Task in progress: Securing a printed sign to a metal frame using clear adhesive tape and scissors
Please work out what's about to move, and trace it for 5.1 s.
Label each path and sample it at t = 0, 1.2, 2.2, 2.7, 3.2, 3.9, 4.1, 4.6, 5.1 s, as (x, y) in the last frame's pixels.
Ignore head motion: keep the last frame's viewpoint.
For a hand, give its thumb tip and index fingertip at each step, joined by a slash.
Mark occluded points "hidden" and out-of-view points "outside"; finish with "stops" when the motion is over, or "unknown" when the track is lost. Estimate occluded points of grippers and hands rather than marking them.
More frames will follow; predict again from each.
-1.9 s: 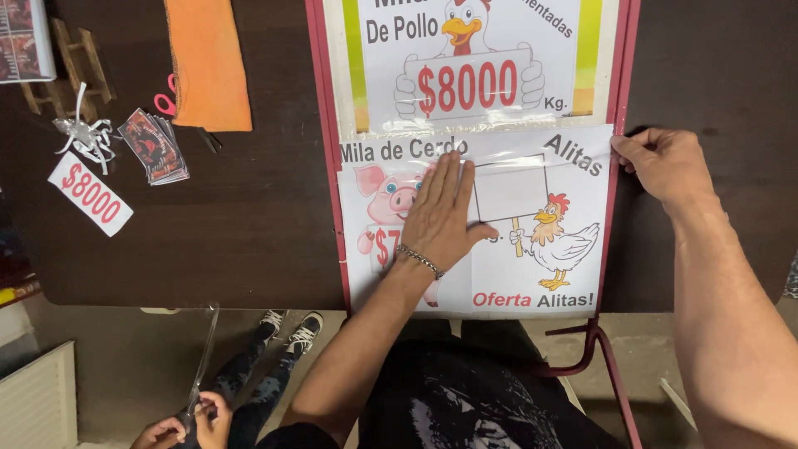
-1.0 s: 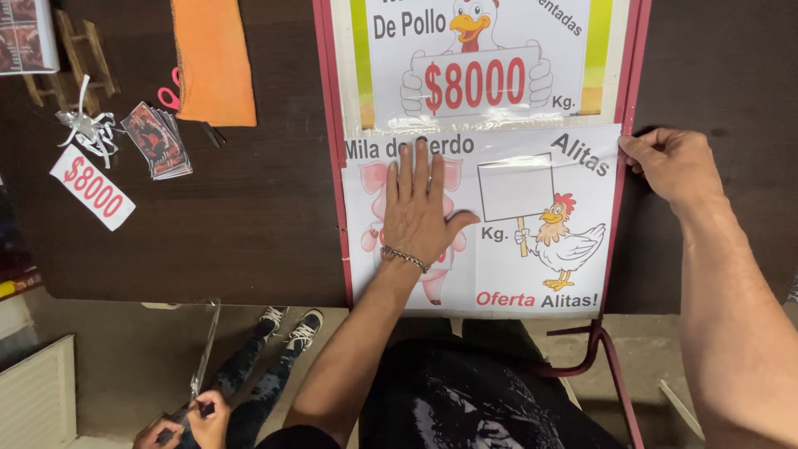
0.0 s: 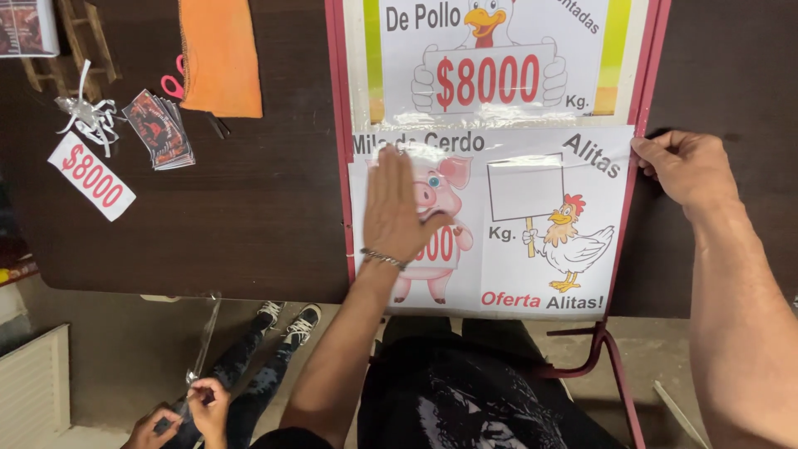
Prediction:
left hand: (458, 217)/(404, 154) (550, 253)/(543, 171) (629, 263)/(620, 169) (621, 248)/(596, 163) (629, 250)/(630, 163) (620, 238)/(622, 163) (621, 238)/(619, 165) (630, 242)/(623, 160) (618, 220)/(606, 150)
right hand: (634, 140)/(643, 162) (632, 139)/(638, 162) (627, 145)/(625, 155) (625, 148)/(621, 156) (626, 152)/(625, 158) (623, 155)/(622, 154) (624, 156)/(625, 157) (630, 156)/(630, 150) (680, 153)/(680, 151)

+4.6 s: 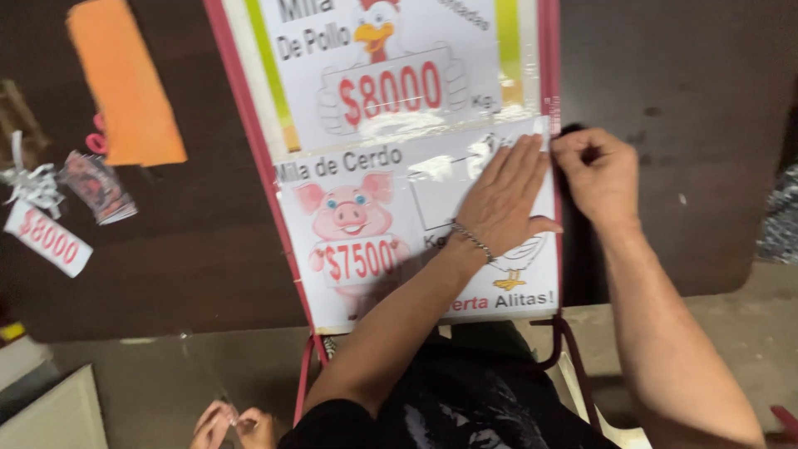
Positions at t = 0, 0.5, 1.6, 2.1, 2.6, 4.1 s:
left hand: (566, 235)/(547, 153) (547, 216)/(523, 147) (432, 229)/(399, 182) (455, 241)/(428, 184) (475, 253)/(444, 193) (457, 240)/(428, 188)
right hand: (559, 145)/(558, 140) (604, 138)/(604, 135) (597, 151)/(624, 125) (597, 150)/(623, 125) (593, 149)/(620, 124) (602, 150)/(628, 126)

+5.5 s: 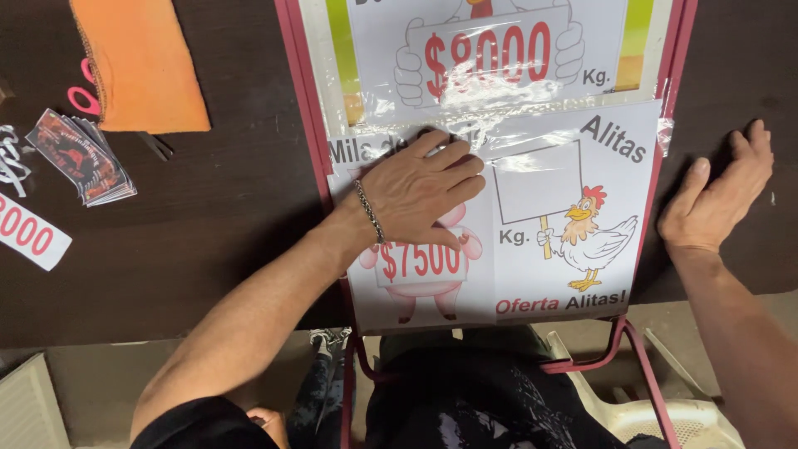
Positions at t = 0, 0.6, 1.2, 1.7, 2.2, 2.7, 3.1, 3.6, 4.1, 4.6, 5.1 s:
left hand: (464, 253)/(469, 181) (524, 291)/(532, 223) (518, 245)/(474, 191) (556, 239)/(499, 176) (560, 232)/(522, 145) (632, 233)/(576, 143) (649, 249)/(632, 143) (647, 238)/(647, 130) (652, 234)/(645, 126) (625, 221)/(649, 140) (595, 226)/(650, 153)

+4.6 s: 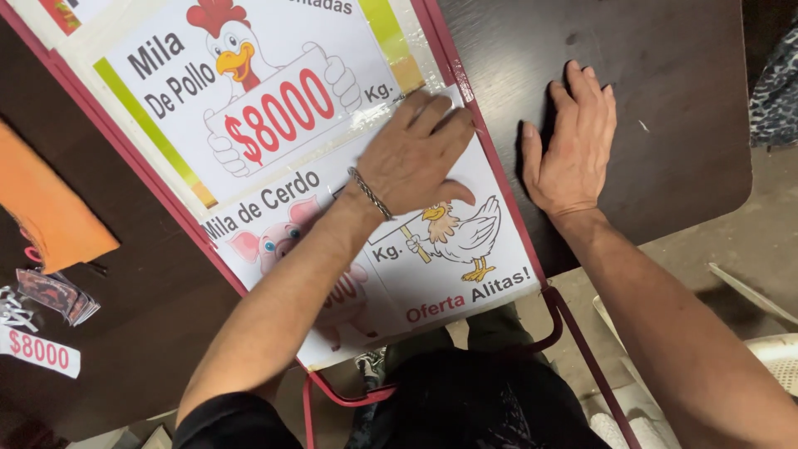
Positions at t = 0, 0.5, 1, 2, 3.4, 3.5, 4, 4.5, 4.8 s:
left hand: (480, 205)/(469, 123) (464, 216)/(472, 135) (482, 219)/(476, 133) (478, 221)/(477, 137) (498, 226)/(493, 124) (503, 233)/(506, 133) (539, 215)/(477, 120) (526, 239)/(448, 156) (523, 195)/(446, 115)

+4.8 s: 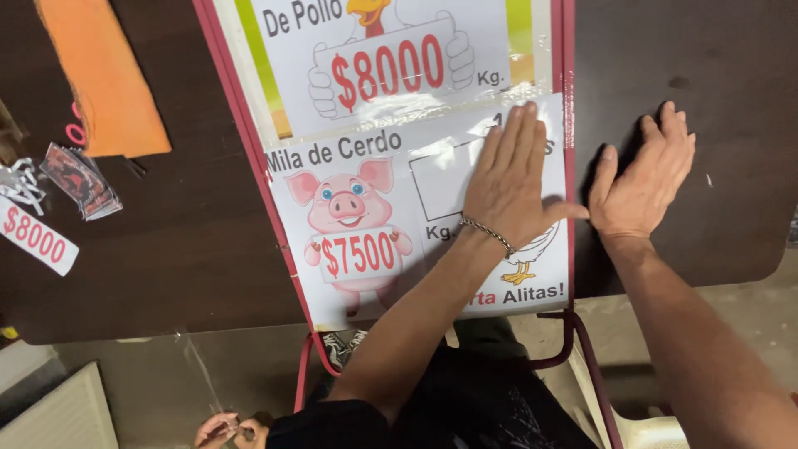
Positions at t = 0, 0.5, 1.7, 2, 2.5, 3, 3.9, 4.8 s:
left hand: (589, 213)/(540, 119) (600, 240)/(552, 147) (586, 211)/(529, 126) (541, 209)/(459, 138) (585, 204)/(513, 134) (525, 215)/(455, 165) (592, 222)/(542, 136) (583, 237)/(538, 153)

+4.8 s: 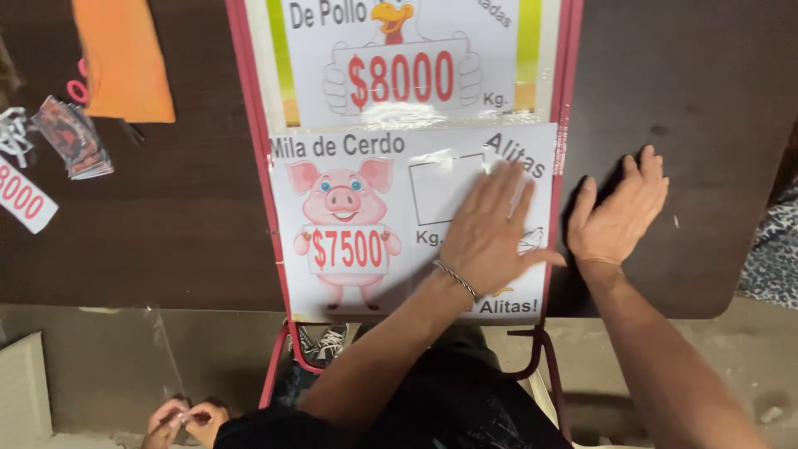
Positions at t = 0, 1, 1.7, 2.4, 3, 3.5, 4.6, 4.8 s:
left hand: (564, 261)/(532, 177) (478, 216)/(421, 155) (544, 214)/(482, 144) (422, 228)/(387, 192) (383, 198)/(369, 173) (381, 197)/(369, 174) (431, 208)/(430, 191) (407, 198)/(406, 188)
right hand: (593, 180)/(628, 157) (585, 185)/(622, 162) (583, 183)/(623, 160) (529, 188)/(527, 164) (391, 208)/(385, 171) (391, 195)/(395, 172) (426, 216)/(425, 192) (424, 215)/(419, 186)

